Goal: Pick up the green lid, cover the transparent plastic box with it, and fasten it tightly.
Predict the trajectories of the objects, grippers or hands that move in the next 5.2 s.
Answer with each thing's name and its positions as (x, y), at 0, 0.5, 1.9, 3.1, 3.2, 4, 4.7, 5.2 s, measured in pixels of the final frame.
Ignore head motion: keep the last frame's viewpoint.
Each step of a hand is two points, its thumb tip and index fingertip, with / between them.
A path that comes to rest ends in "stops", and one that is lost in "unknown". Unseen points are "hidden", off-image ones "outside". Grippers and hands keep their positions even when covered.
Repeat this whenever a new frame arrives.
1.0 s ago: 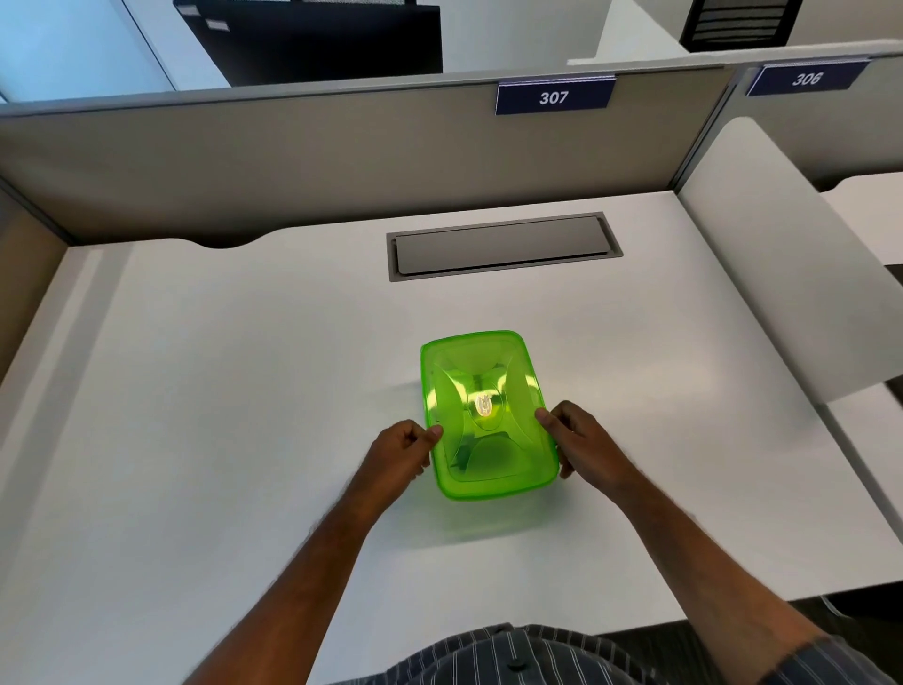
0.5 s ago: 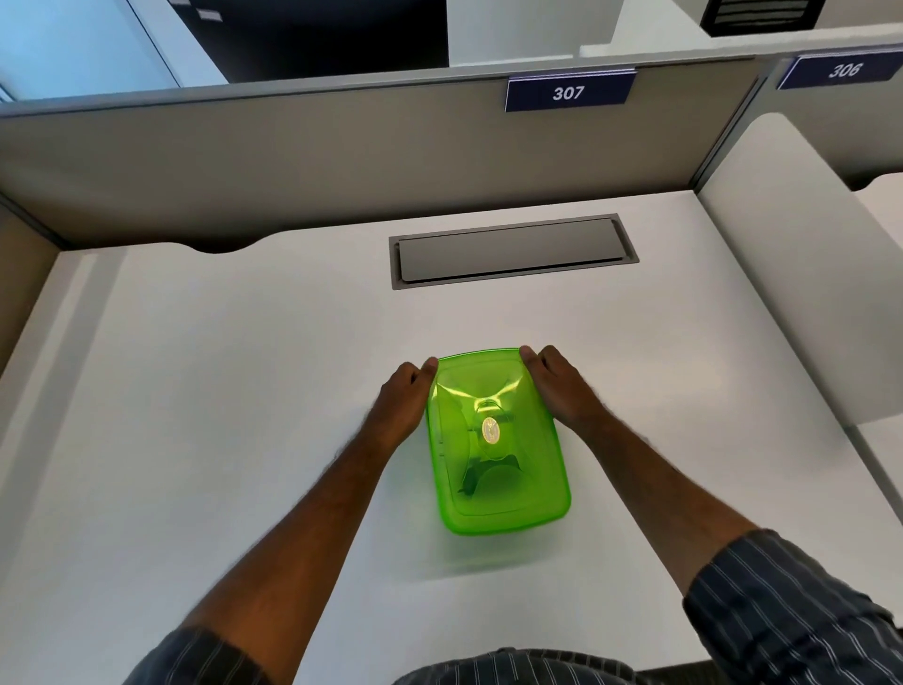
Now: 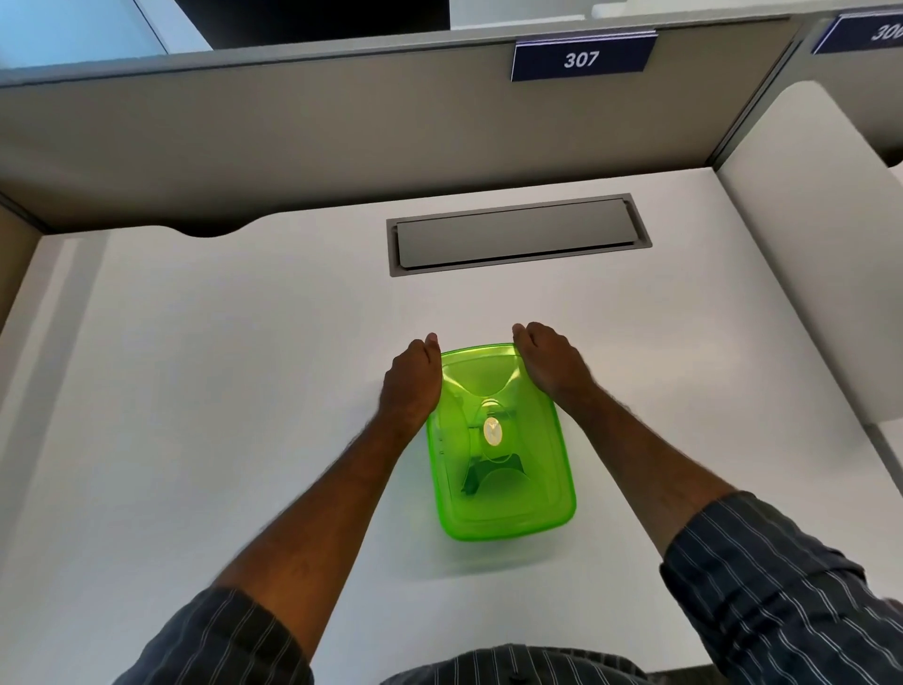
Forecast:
green plastic lid: (499, 441) (499, 442) (498, 447) (491, 453) (492, 458) (508, 444) (492, 342) (476, 287)
transparent plastic box: (498, 462) (498, 464) (497, 471) (490, 480) (491, 485) (510, 470) (493, 368) (477, 313)
left hand: (430, 335)/(428, 362) (434, 367)/(422, 387) (436, 421)/(415, 411) (422, 462)/(399, 452) (422, 468)/(399, 457) (434, 457)/(410, 439) (425, 350)/(405, 340) (418, 293)/(400, 289)
right hand: (518, 326)/(525, 353) (529, 341)/(543, 369) (544, 449)/(570, 454) (569, 436)/(575, 444) (570, 443)/(575, 447) (591, 434)/(598, 430) (571, 343)/(566, 324) (550, 300)/(551, 275)

